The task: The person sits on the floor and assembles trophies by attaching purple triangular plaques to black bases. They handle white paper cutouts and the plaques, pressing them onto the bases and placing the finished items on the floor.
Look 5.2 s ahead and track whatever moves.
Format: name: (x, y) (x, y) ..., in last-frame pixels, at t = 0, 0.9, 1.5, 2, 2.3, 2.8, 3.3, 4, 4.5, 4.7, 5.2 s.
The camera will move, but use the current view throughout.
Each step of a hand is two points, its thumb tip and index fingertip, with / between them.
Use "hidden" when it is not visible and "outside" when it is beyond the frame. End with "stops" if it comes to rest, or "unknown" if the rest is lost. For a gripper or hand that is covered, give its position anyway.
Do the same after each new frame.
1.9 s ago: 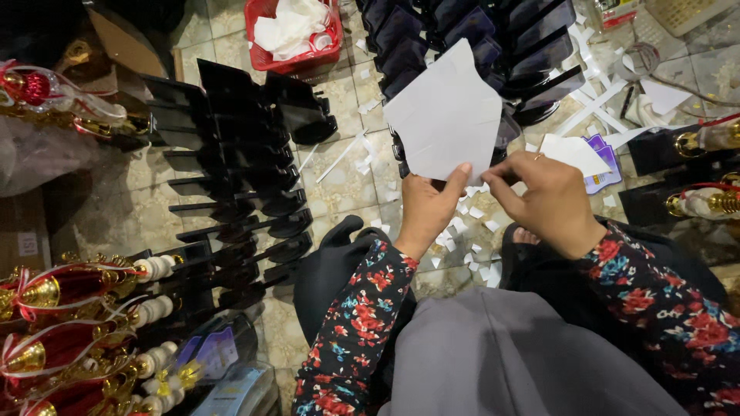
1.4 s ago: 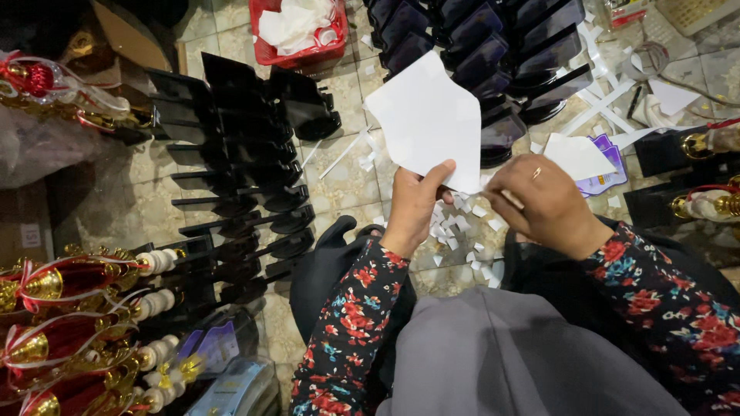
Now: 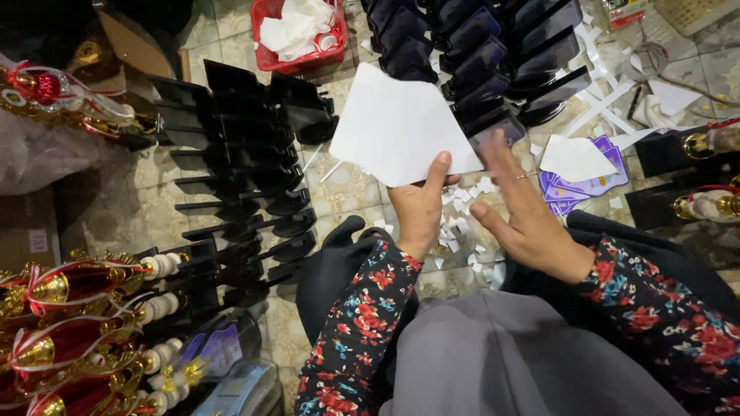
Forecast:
purple printed plaque with white back: (399, 127) (468, 141) (481, 166) (470, 162) (477, 165) (467, 157) (472, 161) (489, 153) (482, 133) (487, 131) (481, 128)
left hand: (446, 152)/(426, 143) (473, 195)/(468, 165) (490, 217)/(485, 182) (485, 216)/(481, 181) (485, 220)/(482, 190) (487, 208)/(485, 185) (469, 203)/(470, 173) (462, 171)/(459, 160) (467, 172)/(469, 167) stops
right hand: (472, 207)/(478, 145) (521, 157)/(527, 131) (509, 168)/(516, 146) (508, 160)/(520, 148) (508, 168)/(514, 152) (506, 155)/(514, 146) (509, 162)/(518, 168) (483, 185)/(493, 159) (473, 181)/(488, 160) (474, 186)/(484, 165) (478, 166)/(486, 164)

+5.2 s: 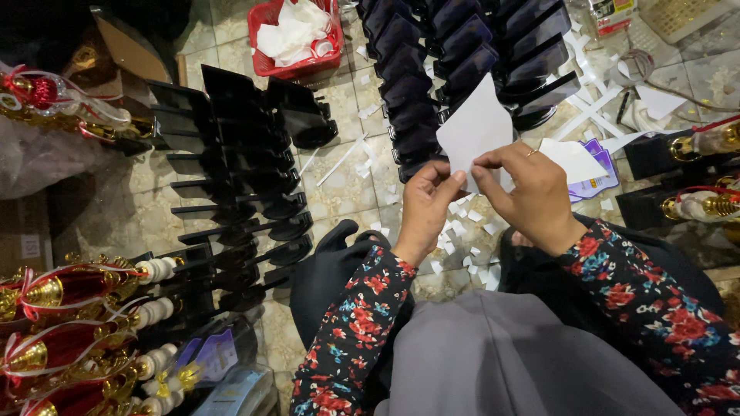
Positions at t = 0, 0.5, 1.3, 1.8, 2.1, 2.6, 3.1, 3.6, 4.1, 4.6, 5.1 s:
purple printed plaque with white back: (475, 129) (472, 127) (500, 143) (483, 126) (496, 124) (484, 115) (491, 125) (500, 131) (448, 137) (503, 118) (491, 110)
left hand: (460, 172)/(460, 170) (462, 173)/(457, 165) (458, 170)/(462, 168) (453, 175)/(462, 173) (453, 175)/(460, 172) (453, 172)/(460, 168) (454, 173)/(464, 170) (455, 175)/(466, 170) (419, 152)/(408, 133) (456, 166)/(458, 161) (456, 171)/(462, 169)
right hand: (473, 166)/(480, 164) (477, 179)/(478, 178) (474, 176)/(488, 154) (466, 175)/(479, 157) (465, 180)/(470, 164) (471, 161)/(477, 159) (471, 167)/(481, 167) (470, 170)/(474, 167) (464, 235)/(468, 225) (467, 173)/(483, 157) (464, 173)/(477, 163)

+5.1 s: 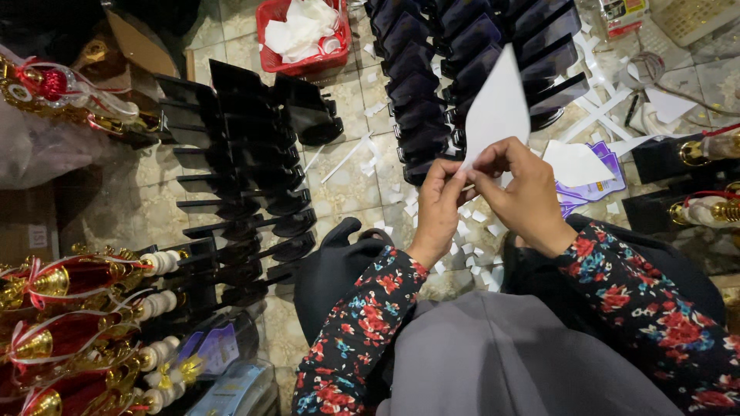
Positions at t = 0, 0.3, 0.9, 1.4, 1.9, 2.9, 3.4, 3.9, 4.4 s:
purple printed plaque with white back: (497, 110) (502, 102) (507, 107) (505, 115) (486, 117) (513, 166) (485, 135) (484, 152) (472, 156)
black trophy base: (311, 118) (311, 118) (311, 118) (311, 118) (311, 118) (311, 118) (311, 118) (311, 117) (321, 147)
left hand: (461, 170)/(467, 169) (454, 166)/(461, 164) (464, 172)/(471, 166) (459, 170)/(466, 165) (447, 162)/(442, 149) (481, 195)/(487, 182) (354, 144)/(331, 119) (297, 128)/(288, 99) (301, 134)/(295, 125)
right hand: (469, 173)/(483, 163) (474, 168)/(481, 160) (480, 163)/(488, 165) (468, 172)/(471, 166) (470, 189)/(471, 186) (499, 173)/(500, 159) (531, 138)/(534, 130) (518, 150)/(521, 146) (501, 160)/(505, 150)

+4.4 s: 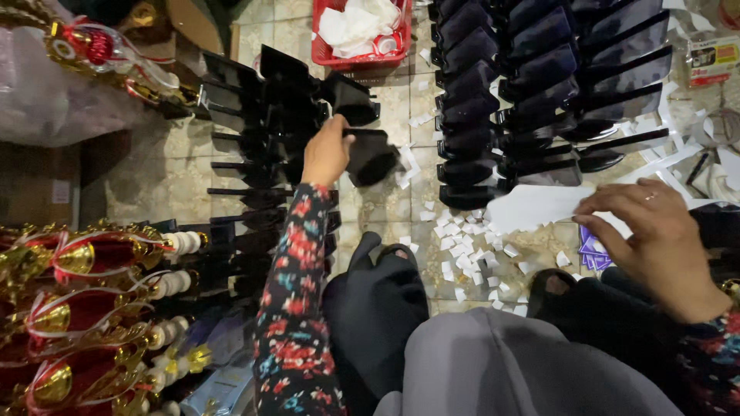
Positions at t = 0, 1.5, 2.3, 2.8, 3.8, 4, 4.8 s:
purple printed plaque with white back: (543, 208) (626, 212) (600, 200) (598, 201) (603, 212) (593, 198) (644, 329)
black trophy base: (368, 156) (552, 206) (557, 204) (560, 204) (561, 212) (565, 206) (615, 323)
left hand: (350, 140)/(345, 129) (493, 211)/(510, 208) (495, 215)/(508, 221) (510, 229)/(516, 213) (507, 235)/(513, 215) (502, 228)/(511, 210) (549, 318)/(550, 299)
right hand: (577, 220)/(584, 210) (653, 190)/(631, 177) (630, 180)/(630, 191) (625, 183)/(627, 191) (628, 194)/(666, 210) (574, 247)/(567, 219) (665, 314)/(641, 290)

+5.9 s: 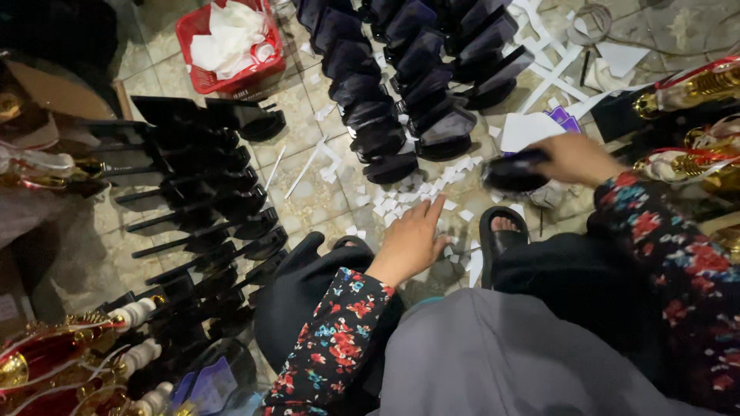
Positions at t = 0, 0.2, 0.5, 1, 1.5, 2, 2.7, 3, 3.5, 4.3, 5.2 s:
purple printed plaque with white back: (518, 164) (460, 210) (423, 228) (302, 168) (280, 78) (284, 73) stops
black trophy base: (517, 171) (460, 213) (424, 232) (302, 172) (285, 84) (290, 80) stops
purple printed plaque with white back: (531, 131) (531, 131) (531, 131) (531, 131) (531, 131) (531, 131) (531, 131) (531, 131) (528, 136) (547, 153) (369, 218)
left hand: (449, 241)/(441, 197) (429, 229)/(427, 183) (367, 196)/(352, 158) (245, 224)/(210, 198) (226, 235)/(233, 218) (236, 230)/(234, 214) (334, 235)/(329, 201) (383, 241)/(374, 204) (428, 216)/(421, 187) (429, 215)/(421, 183) (364, 243)/(335, 194)
right hand: (532, 174)/(526, 158) (492, 211)/(466, 203) (449, 235)/(427, 229) (329, 165)/(305, 154) (294, 68)/(282, 65) (292, 61)/(292, 56) (457, 125)/(468, 116) (530, 179)/(544, 172) (525, 155)/(551, 125) (544, 134)/(535, 122) (410, 175)/(414, 159)

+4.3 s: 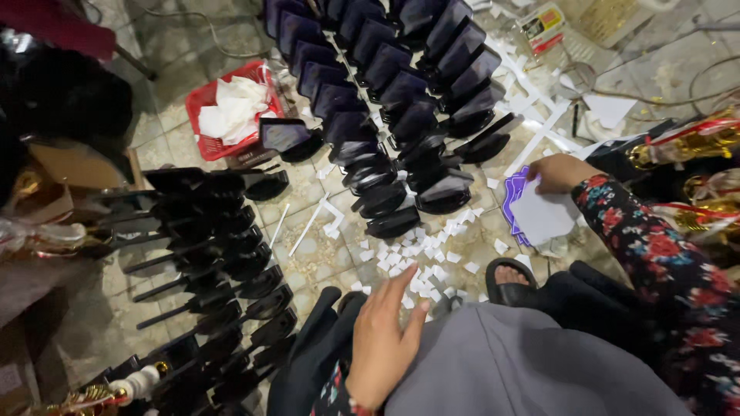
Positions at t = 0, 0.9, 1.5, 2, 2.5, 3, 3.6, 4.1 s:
purple printed plaque with white back: (543, 211) (361, 320) (321, 313) (301, 291) (324, 269) (335, 269) (330, 274) (337, 285)
left hand: (425, 302)/(416, 266) (361, 339)/(330, 286) (327, 311)/(314, 285) (307, 326)/(311, 288) (351, 296)/(361, 297) (361, 289)/(366, 296) (354, 299)/(359, 302) (352, 291)/(359, 296)
right hand: (538, 191)/(529, 179) (402, 273)/(404, 258) (374, 309)/(380, 302) (388, 299)/(394, 281) (385, 311)/(366, 310) (384, 312)/(375, 314) (370, 313)/(373, 313) (377, 326)/(375, 320)

